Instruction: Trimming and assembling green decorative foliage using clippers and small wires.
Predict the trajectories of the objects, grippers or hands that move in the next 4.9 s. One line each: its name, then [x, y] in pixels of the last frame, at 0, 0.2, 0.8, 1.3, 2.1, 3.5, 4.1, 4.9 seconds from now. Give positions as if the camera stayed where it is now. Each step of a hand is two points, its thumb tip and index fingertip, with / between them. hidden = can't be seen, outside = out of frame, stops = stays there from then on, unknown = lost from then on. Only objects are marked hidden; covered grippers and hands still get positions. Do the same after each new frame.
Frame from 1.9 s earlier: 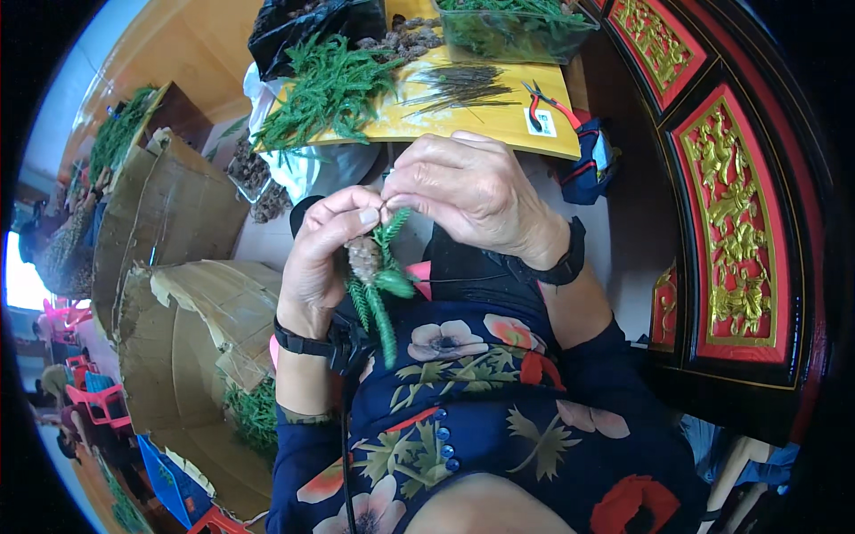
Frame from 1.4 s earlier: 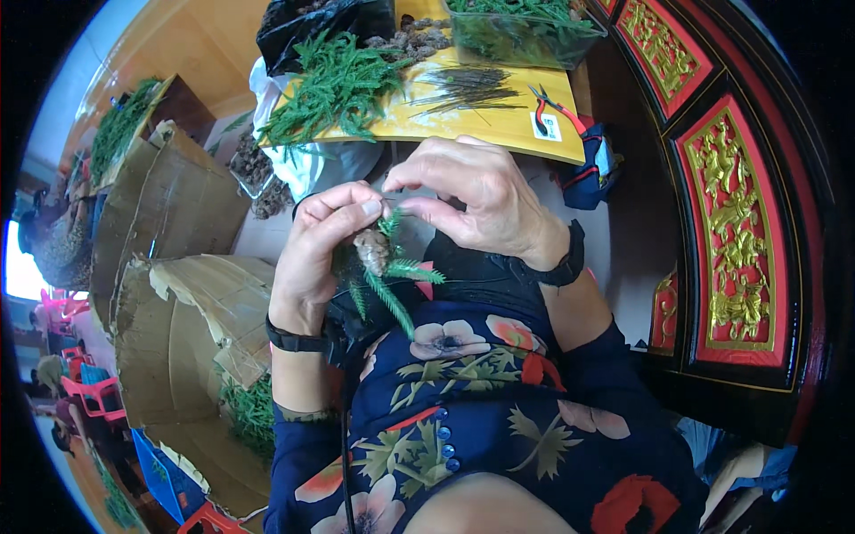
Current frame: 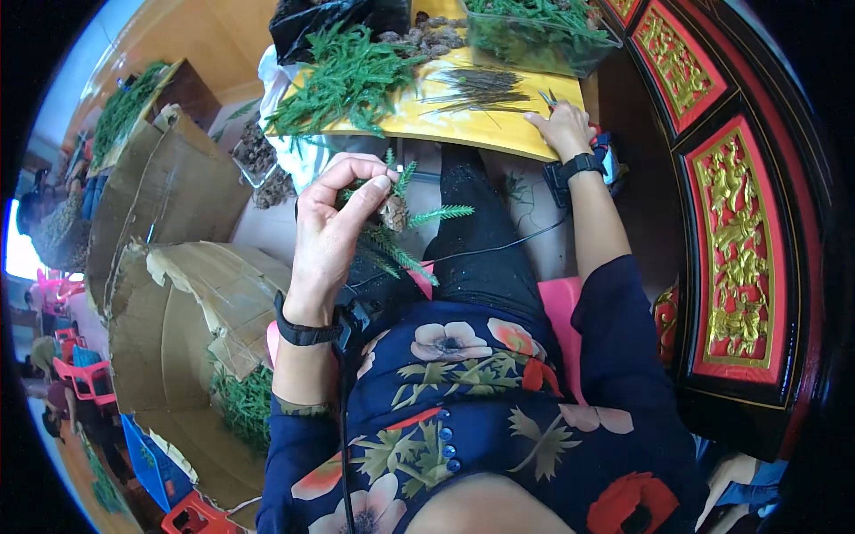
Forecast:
green sprig bunch with pine cone: [390, 219] [381, 218] [367, 205] [359, 202] [363, 202] [357, 200] [340, 197] [335, 196]
red and black needle-nose pliers: [554, 107] [552, 113] [529, 108] [416, 166] [414, 170] [410, 176] [395, 165] [383, 160]
left hand: [384, 183]/[389, 178] [368, 184]/[375, 173] [358, 171]/[365, 161] [348, 167]/[354, 157] [351, 170]/[358, 164] [350, 168]/[352, 165] [335, 164]/[339, 157] [327, 161]/[333, 156]
right hand: [528, 119]/[559, 108] [533, 127]/[567, 118] [522, 127]/[537, 120] [440, 195]/[432, 164] [443, 197]/[438, 171] [426, 200]/[431, 183] [410, 189]/[417, 169] [398, 189]/[407, 167]

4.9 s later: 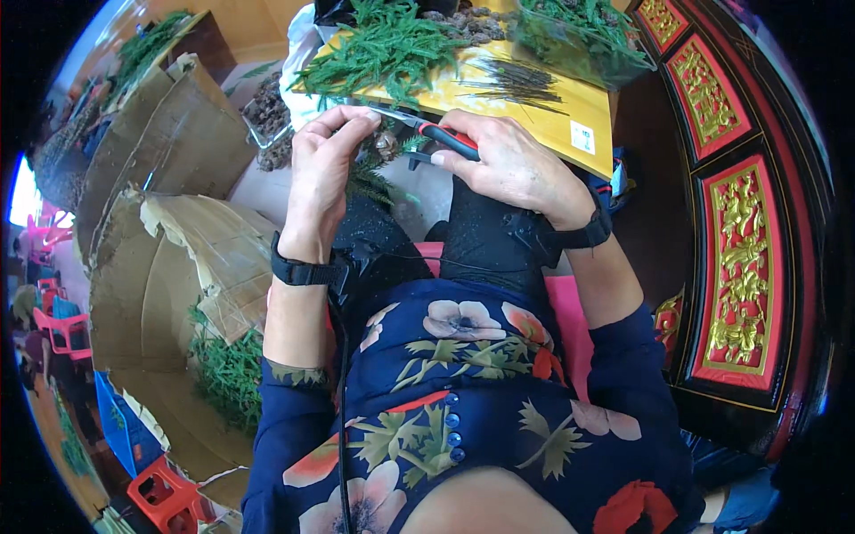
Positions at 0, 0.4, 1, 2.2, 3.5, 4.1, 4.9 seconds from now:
right hand: [440, 159]/[448, 140] [434, 165]/[437, 163] [430, 168]/[447, 156] [433, 144]/[445, 129] [454, 149]/[438, 126] [465, 150]/[446, 124] [459, 147]/[451, 117]

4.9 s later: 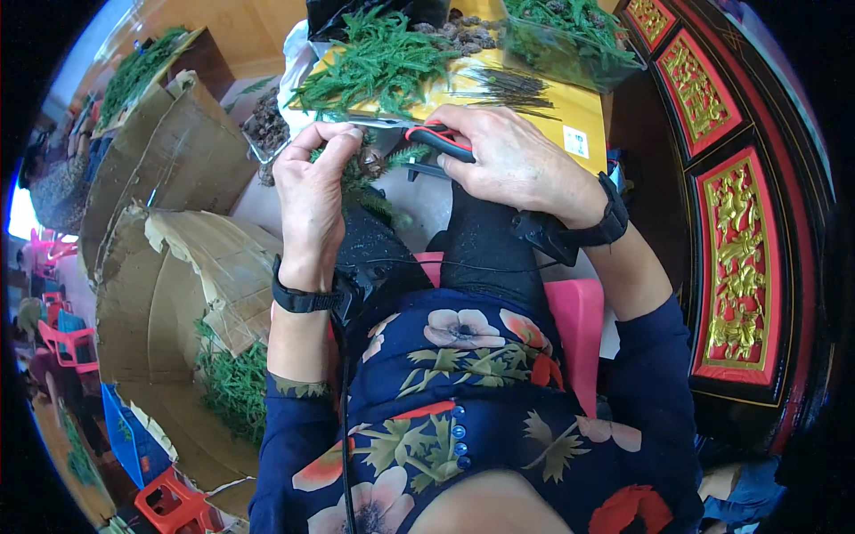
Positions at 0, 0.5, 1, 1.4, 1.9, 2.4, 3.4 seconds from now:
green sprig bunch with pine cone: [366, 171] [369, 171] [374, 176] [372, 174] [377, 164] [378, 135] hidden
red and black needle-nose pliers: [421, 133] [420, 135] [418, 141] [422, 140] [428, 134] [431, 123] [596, 52]
left hand: [354, 133]/[357, 131] [353, 128]/[342, 106] [347, 135]/[345, 102] [348, 137]/[344, 104] [390, 139]/[381, 124] [370, 140]/[354, 112] outside/[148, 512]
right hand: [449, 161]/[441, 131] [447, 163]/[440, 133] [439, 175]/[432, 147] [439, 172]/[434, 142] [444, 162]/[443, 143] [449, 147]/[450, 132] [557, 50]/[564, 48]

